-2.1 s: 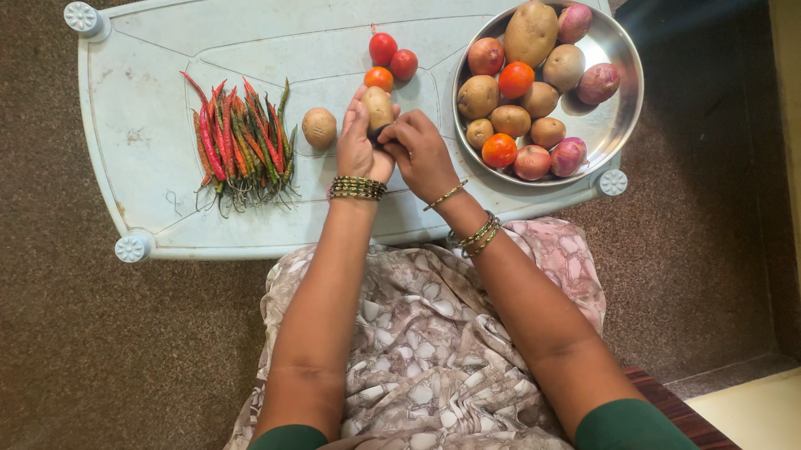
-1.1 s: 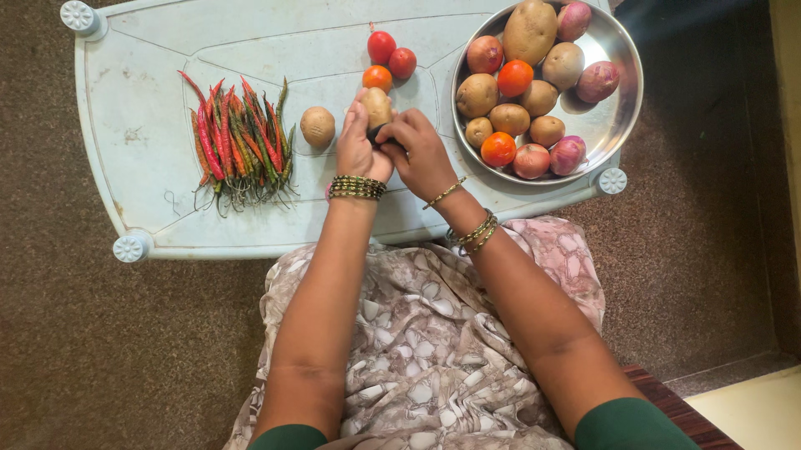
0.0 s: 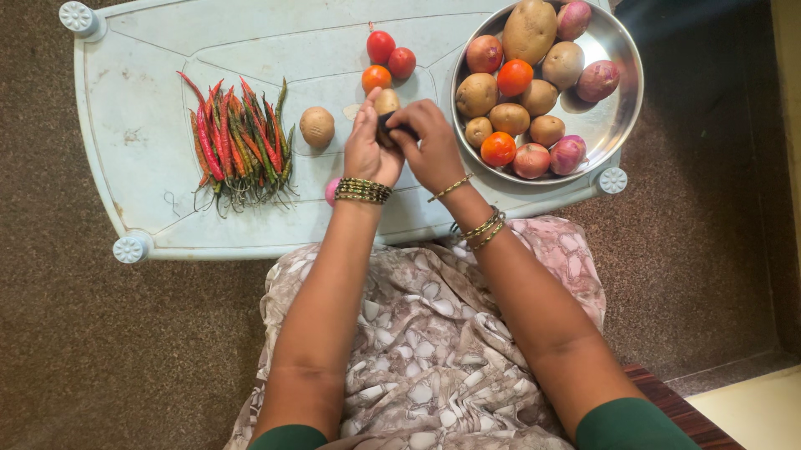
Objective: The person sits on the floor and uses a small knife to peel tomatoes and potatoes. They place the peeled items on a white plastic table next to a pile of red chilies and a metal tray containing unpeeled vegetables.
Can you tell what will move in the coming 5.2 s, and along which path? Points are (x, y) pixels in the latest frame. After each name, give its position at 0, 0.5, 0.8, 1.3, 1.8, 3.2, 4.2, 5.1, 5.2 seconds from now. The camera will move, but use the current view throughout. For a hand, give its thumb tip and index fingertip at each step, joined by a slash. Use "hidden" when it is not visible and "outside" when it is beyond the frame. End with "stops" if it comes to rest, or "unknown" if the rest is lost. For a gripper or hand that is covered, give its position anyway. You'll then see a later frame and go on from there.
oval light brown potato: (386, 108) (388, 105) (409, 124) (392, 114) (402, 115) (426, 130) (413, 126) (382, 107) (389, 114)
small flat black peeling tool: (386, 127) (385, 126) (414, 103) (391, 120) (397, 125) (430, 91) (420, 104) (377, 135) (385, 126)
left hand: (365, 105)/(377, 88) (368, 107)/(381, 87) (418, 122)/(416, 101) (376, 108)/(384, 85) (381, 110)/(401, 92) (416, 120)/(424, 96) (401, 115)/(408, 90) (352, 99)/(373, 81) (361, 101)/(385, 86)
right hand: (396, 133)/(393, 123) (394, 133)/(390, 121) (424, 107)/(418, 96) (400, 130)/(401, 117) (403, 128)/(402, 115) (435, 97)/(437, 86) (430, 103)/(425, 92) (387, 139)/(380, 127) (396, 127)/(391, 115)

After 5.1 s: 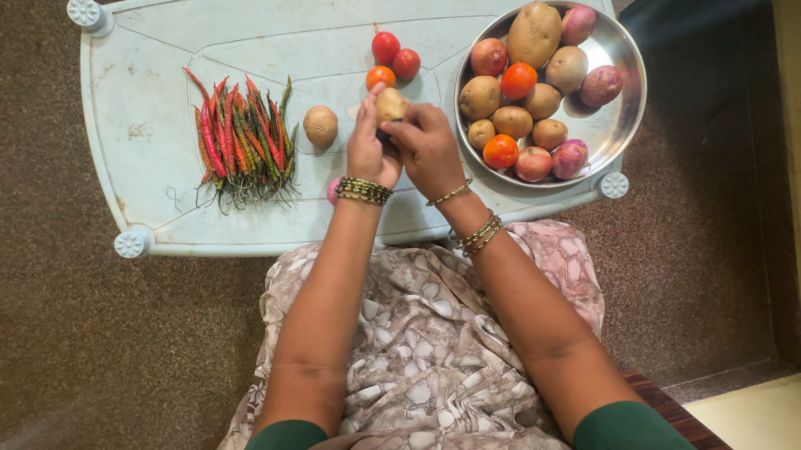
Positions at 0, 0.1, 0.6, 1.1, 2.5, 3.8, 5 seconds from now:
oval light brown potato: (390, 108) (397, 115) (420, 135) (389, 118) (405, 138) (423, 135) (416, 130)
small flat black peeling tool: (386, 135) (394, 126) (423, 107) (387, 128) (411, 114) (426, 103) (415, 108)
left hand: (361, 98)/(382, 81) (370, 101)/(394, 86) (408, 109)/(416, 107) (366, 105)/(379, 96) (406, 112)/(409, 95) (415, 115)/(420, 100) (400, 107)/(410, 87)
right hand: (395, 139)/(389, 127) (405, 128)/(400, 115) (432, 105)/(427, 100) (399, 135)/(396, 125) (419, 114)/(417, 108) (436, 103)/(434, 97) (424, 108)/(422, 99)

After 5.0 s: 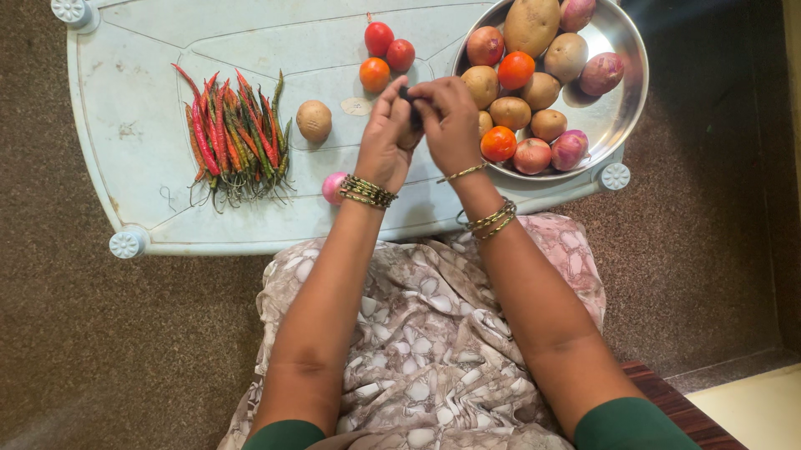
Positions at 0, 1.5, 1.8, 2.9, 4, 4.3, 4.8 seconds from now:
oval light brown potato: (411, 124) (394, 112) (419, 124) (394, 100) (386, 104) (386, 103) (416, 127)
small flat black peeling tool: (408, 101) (407, 112) (431, 101) (394, 125) (385, 123) (384, 125) (421, 103)
left hand: (393, 100)/(403, 79) (378, 98)/(385, 77) (413, 108)/(419, 89) (371, 95)/(386, 77) (351, 95)/(381, 81) (349, 92)/(379, 75) (396, 102)/(415, 88)
right hand: (417, 100)/(415, 92) (417, 111)/(414, 104) (439, 96)/(435, 87) (402, 123)/(393, 114) (390, 137)/(385, 128) (393, 135)/(387, 130) (430, 100)/(425, 91)

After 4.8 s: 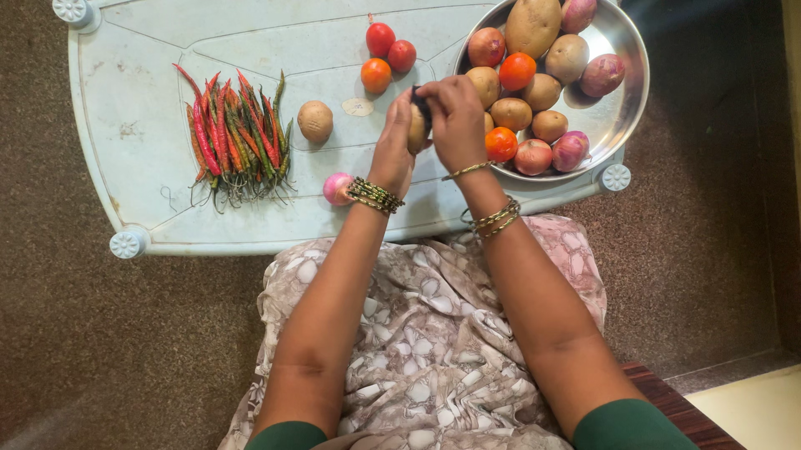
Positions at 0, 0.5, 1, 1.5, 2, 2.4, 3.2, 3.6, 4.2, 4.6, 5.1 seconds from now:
oval light brown potato: (416, 127) (408, 131) (378, 106) (409, 129) (404, 120) (383, 102) (407, 132) (402, 130) (406, 113) (432, 136) (402, 132)
small flat black peeling tool: (421, 104) (408, 107) (379, 126) (411, 111) (416, 106) (383, 130) (409, 110) (402, 130) (415, 138) (436, 161) (407, 120)
left hand: (395, 103)/(415, 88) (387, 102)/(407, 88) (347, 96)/(371, 81) (403, 107)/(404, 86) (397, 105)/(401, 86) (365, 98)/(370, 82) (396, 105)/(402, 87) (392, 103)/(394, 90) (406, 116)/(401, 96) (431, 141)/(430, 121) (375, 105)/(402, 96)
right hand: (430, 100)/(424, 92) (419, 107)/(413, 101) (386, 140)/(382, 134) (420, 108)/(414, 100) (427, 106)/(422, 95) (395, 132)/(390, 125) (416, 109)/(413, 101) (405, 123)/(409, 103) (389, 348)/(390, 329) (397, 300)/(395, 288) (415, 132)/(413, 113)

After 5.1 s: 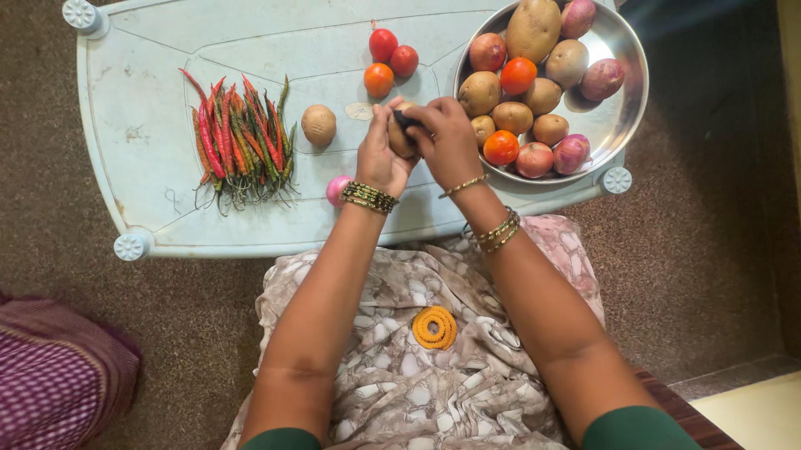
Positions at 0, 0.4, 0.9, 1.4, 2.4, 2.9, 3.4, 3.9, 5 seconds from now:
oval light brown potato: (400, 134) (403, 134) (388, 106) (412, 125) (390, 105) (407, 124) (369, 100) (396, 106) (371, 101)
small flat black peeling tool: (405, 121) (398, 114) (382, 126) (419, 96) (392, 115) (413, 98) (372, 130) (392, 113) (373, 129)
left hand: (373, 107)/(401, 98) (365, 102)/(404, 93) (334, 97)/(382, 81) (407, 110)/(413, 91) (376, 103)/(379, 87) (405, 109)/(403, 92) (351, 95)/(361, 76) (369, 92)/(394, 83) (350, 95)/(360, 76)
right hand: (413, 134)/(411, 114) (409, 121)/(404, 108) (387, 140)/(381, 130) (427, 96)/(424, 88) (399, 120)/(394, 111) (422, 94)/(420, 89) (379, 141)/(376, 133) (398, 113)/(396, 103) (376, 141)/(373, 132)

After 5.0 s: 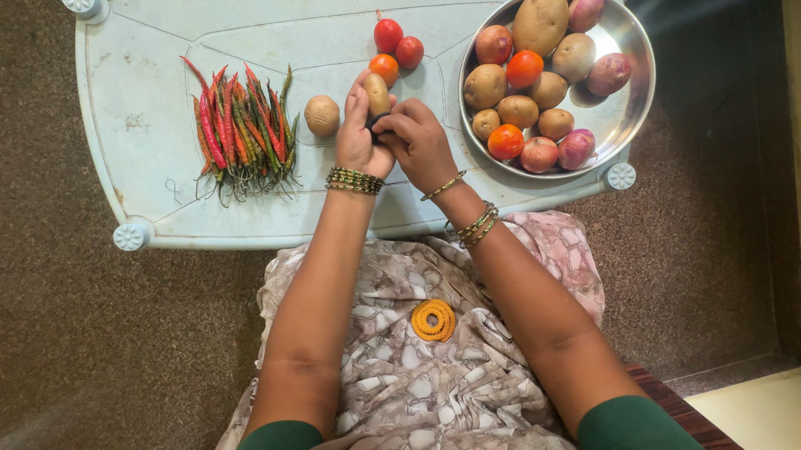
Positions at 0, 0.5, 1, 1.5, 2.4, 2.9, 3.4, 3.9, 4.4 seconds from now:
oval light brown potato: (377, 98) (406, 117) (398, 126) (375, 101) (389, 109) (399, 124) (405, 130) (374, 98) (420, 120)
small flat black peeling tool: (379, 125) (413, 89) (394, 105) (376, 127) (394, 107) (399, 102) (404, 102) (374, 128) (428, 90)
left hand: (356, 90)/(367, 72) (411, 102)/(409, 85) (380, 99)/(398, 87) (352, 95)/(374, 81) (369, 95)/(386, 74) (381, 97)/(402, 81) (393, 103)/(406, 88) (353, 93)/(365, 73) (410, 96)/(422, 75)
right hand: (381, 137)/(379, 128) (424, 91)/(419, 83) (404, 108)/(401, 99) (382, 138)/(380, 129) (401, 116)/(402, 106) (405, 108)/(404, 98) (414, 106)/(412, 96) (384, 135)/(382, 127) (436, 87)/(431, 84)

